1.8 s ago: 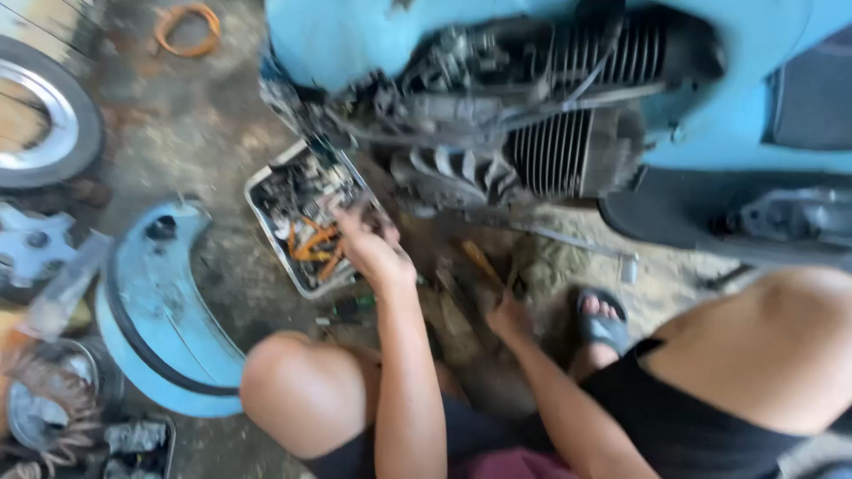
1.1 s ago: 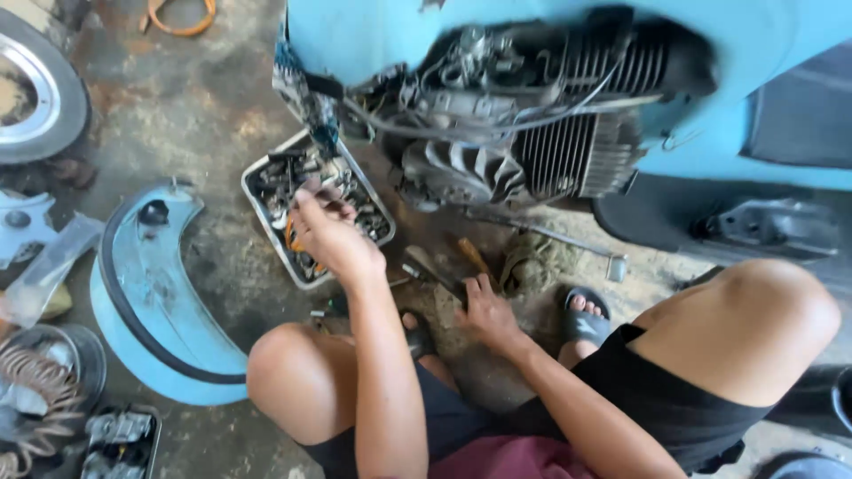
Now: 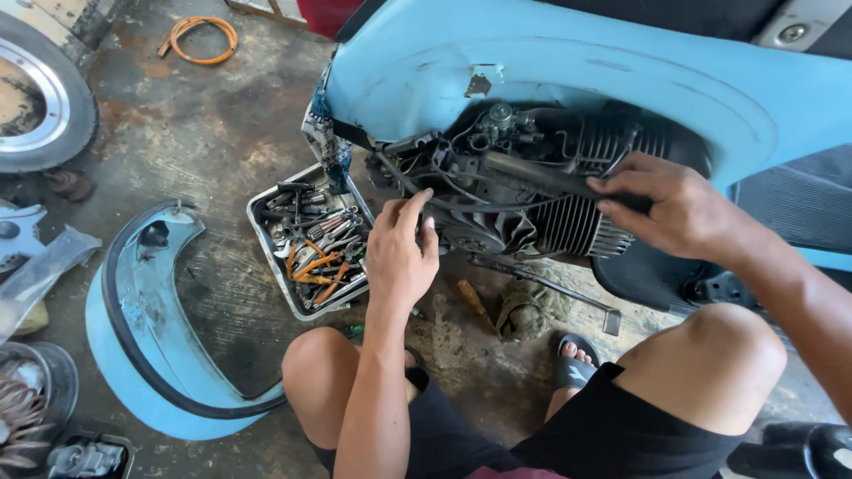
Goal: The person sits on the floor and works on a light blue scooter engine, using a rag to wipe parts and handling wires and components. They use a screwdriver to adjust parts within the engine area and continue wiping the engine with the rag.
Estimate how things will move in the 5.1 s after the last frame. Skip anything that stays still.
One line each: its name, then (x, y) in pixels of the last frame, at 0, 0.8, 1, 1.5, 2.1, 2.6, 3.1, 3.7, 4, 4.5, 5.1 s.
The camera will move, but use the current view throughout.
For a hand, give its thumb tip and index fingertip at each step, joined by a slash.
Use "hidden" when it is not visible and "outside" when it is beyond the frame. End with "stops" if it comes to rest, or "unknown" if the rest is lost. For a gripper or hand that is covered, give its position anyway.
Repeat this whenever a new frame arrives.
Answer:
olive green rag: (527, 309) (527, 309) (527, 309) (527, 309) (527, 309) (527, 309) (535, 301) (563, 292) (520, 166) (517, 130) (521, 139)
flat metal blade with dark handle: (562, 182) (586, 161) (551, 158) (513, 174) (569, 251) (469, 322) (470, 348) stops
left hand: (426, 224)/(426, 192) (407, 227)/(413, 201) (407, 227)/(411, 201) (406, 224)/(414, 201) (376, 211)/(380, 201) (471, 182)/(475, 170) (463, 178)/(460, 162) (409, 156)/(404, 137) (420, 174)/(403, 133) (411, 170)/(398, 135) (413, 173)/(399, 139)
right hand: (609, 209)/(598, 189) (628, 193)/(622, 170) (591, 184)/(585, 162) (549, 213)/(549, 199) (594, 300)/(605, 279) (491, 339)/(494, 318) (523, 304)/(558, 291) (553, 316)/(568, 300) (537, 192)/(547, 167) (466, 168)/(460, 154) (456, 160)/(456, 157)

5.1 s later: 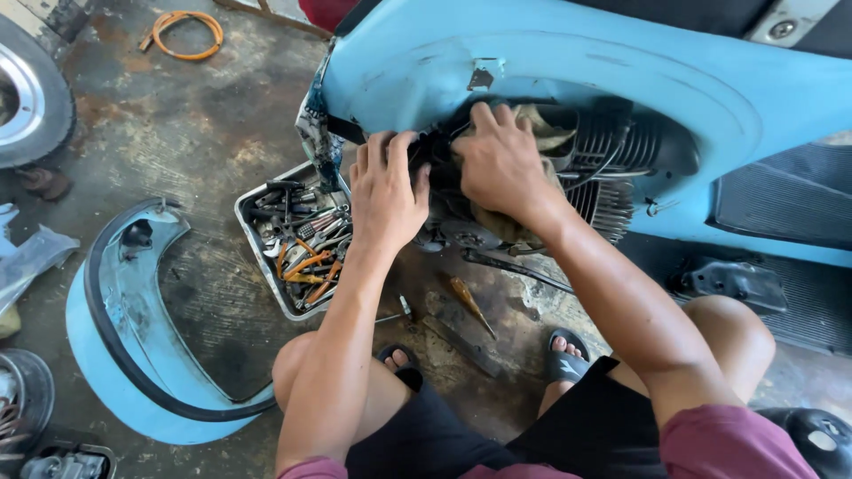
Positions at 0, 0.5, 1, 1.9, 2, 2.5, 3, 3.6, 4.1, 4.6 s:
olive green rag: (543, 140) (544, 139) (547, 138) (569, 148) (571, 150) (561, 174) (614, 258) (483, 281) (456, 271) (466, 275)
left hand: (424, 170)/(413, 136) (419, 168)/(412, 136) (416, 167)/(412, 139) (432, 190)/(422, 184) (429, 188)/(421, 185) (426, 190)/(422, 186) (453, 235)/(432, 249) (481, 237)/(468, 240) (434, 242)/(424, 231) (433, 255)/(448, 240)
right hand: (465, 158)/(464, 155) (487, 174)/(474, 156) (501, 174)/(494, 159) (537, 181)/(524, 159) (532, 188)/(513, 165) (522, 168)/(515, 157) (625, 274)/(618, 247) (476, 341)/(483, 275) (505, 305)/(510, 278) (495, 317)/(512, 278)

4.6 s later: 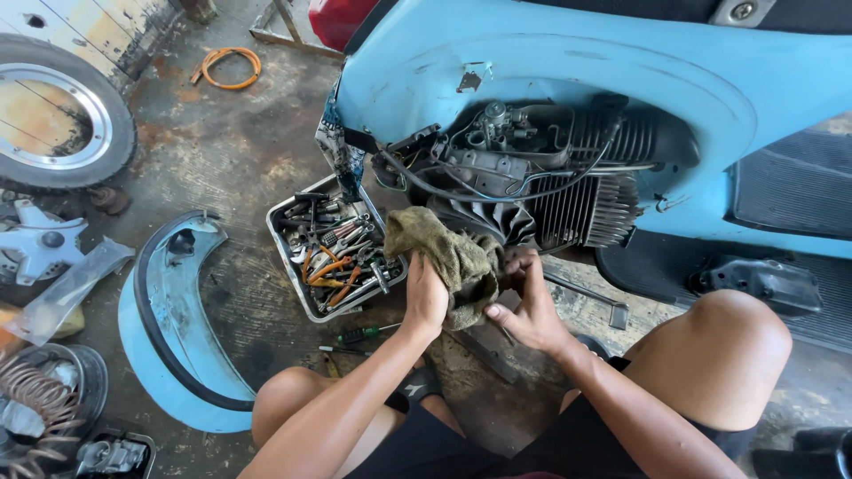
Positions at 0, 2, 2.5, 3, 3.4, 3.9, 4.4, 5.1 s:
olive green rag: (447, 261) (500, 294) (492, 296) (483, 299) (458, 334) (465, 347) stops
black spark plug cable: (506, 198) (506, 198) (506, 198) (501, 192) (491, 181) (476, 193) (499, 210) (254, 86)
left hand: (428, 250)/(445, 237) (413, 195)/(385, 145) (412, 198)/(399, 145) (398, 185)/(387, 145) (389, 170)/(381, 148) (430, 193)/(427, 193) (452, 218)/(448, 210) (310, 137)/(296, 130)
right hand: (487, 307)/(505, 272) (522, 271)/(525, 256) (533, 265)/(509, 261) (492, 281)/(493, 267) (480, 335)/(479, 301) (566, 201)/(572, 163) (566, 198)/(570, 194) unknown

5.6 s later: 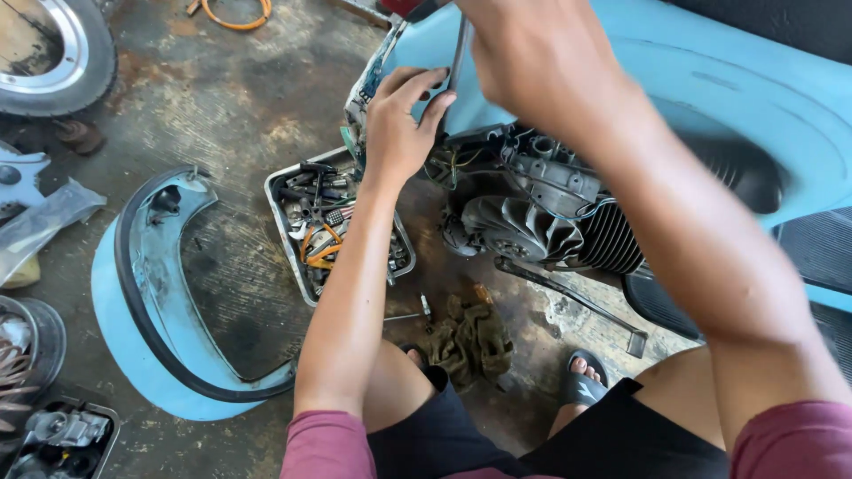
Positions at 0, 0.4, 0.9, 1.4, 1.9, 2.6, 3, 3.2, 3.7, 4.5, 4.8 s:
black spark plug cable: (461, 40) (465, 55) (455, 65) stops
green and yellow wire bundle: (455, 162) (455, 162) (455, 162) (455, 162) (454, 157) (452, 156) (447, 157) (445, 158) (438, 158) (437, 166) (440, 168)
left hand: (451, 97)/(444, 72) (454, 195)/(450, 138) (435, 154)/(449, 119) (443, 167)/(450, 120) (447, 155)/(447, 118) (432, 133)/(441, 131) (422, 138)/(433, 142) (415, 146)/(425, 146) (401, 154)/(409, 150) (409, 179)/(404, 178) (413, 187)/(406, 174)
right hand: (489, 25)/outside (518, 203)/(515, 172) (527, 182)/(504, 133) (526, 182)/(504, 128) (525, 179)/(510, 129) (530, 174)/(510, 128) (530, 172)/(509, 127) (530, 173)/(510, 130) (530, 172)/(509, 127) (530, 172)/(507, 130) (525, 177)/(507, 132)

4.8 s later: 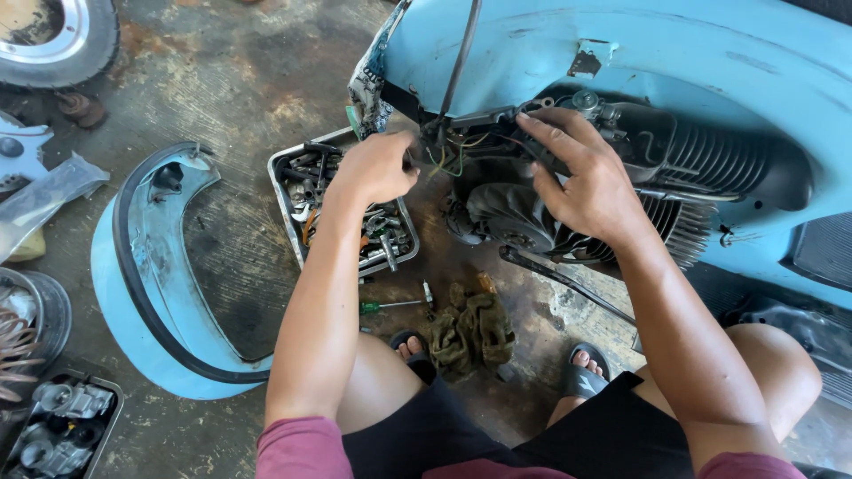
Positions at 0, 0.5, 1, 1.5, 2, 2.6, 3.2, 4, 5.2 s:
green and yellow wire bundle: (445, 154) (454, 147) (458, 146) (462, 146) (459, 144) (461, 144) (458, 149) (460, 156) (472, 163)
left hand: (415, 173)/(409, 160) (448, 177)/(442, 136) (442, 161)/(451, 140) (440, 164)/(451, 132) (442, 168)/(446, 138) (445, 160)/(448, 135) (447, 143)/(448, 133) (424, 123)/(445, 123) (459, 165)/(476, 134)
right hand: (535, 168)/(518, 119) (528, 175)/(531, 117) (535, 191)/(536, 119) (560, 197)/(537, 123) (563, 191)/(535, 121) stops

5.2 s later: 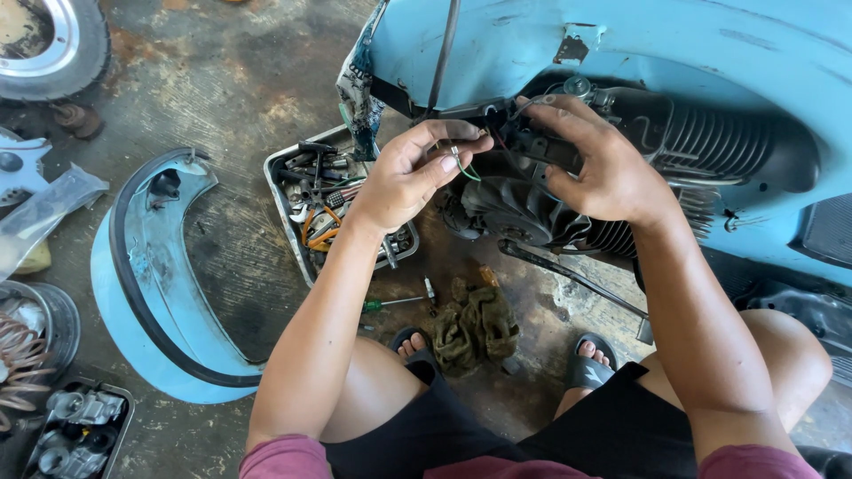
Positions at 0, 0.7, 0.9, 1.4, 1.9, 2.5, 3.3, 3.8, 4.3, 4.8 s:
green and yellow wire bundle: (465, 157) (469, 160) (469, 161) (454, 152) (453, 152) (455, 150) (463, 146) (466, 146) (469, 145) (477, 142)
left hand: (452, 160)/(467, 127) (460, 161)/(475, 130) (461, 162)/(476, 131) (439, 142)/(441, 125) (438, 131)/(439, 125) (431, 132)/(440, 127) (457, 148)/(459, 133) (457, 152)/(459, 144) (461, 157)/(466, 131) (469, 157)/(480, 130)
right hand: (556, 177)/(529, 111) (555, 176)/(528, 110) (555, 177)/(529, 110) (557, 175)/(533, 110) (556, 176)/(531, 111) (556, 173)/(534, 111) (561, 163)/(551, 98) (567, 153)/(560, 89) (536, 195)/(551, 92) (560, 169)/(559, 99)

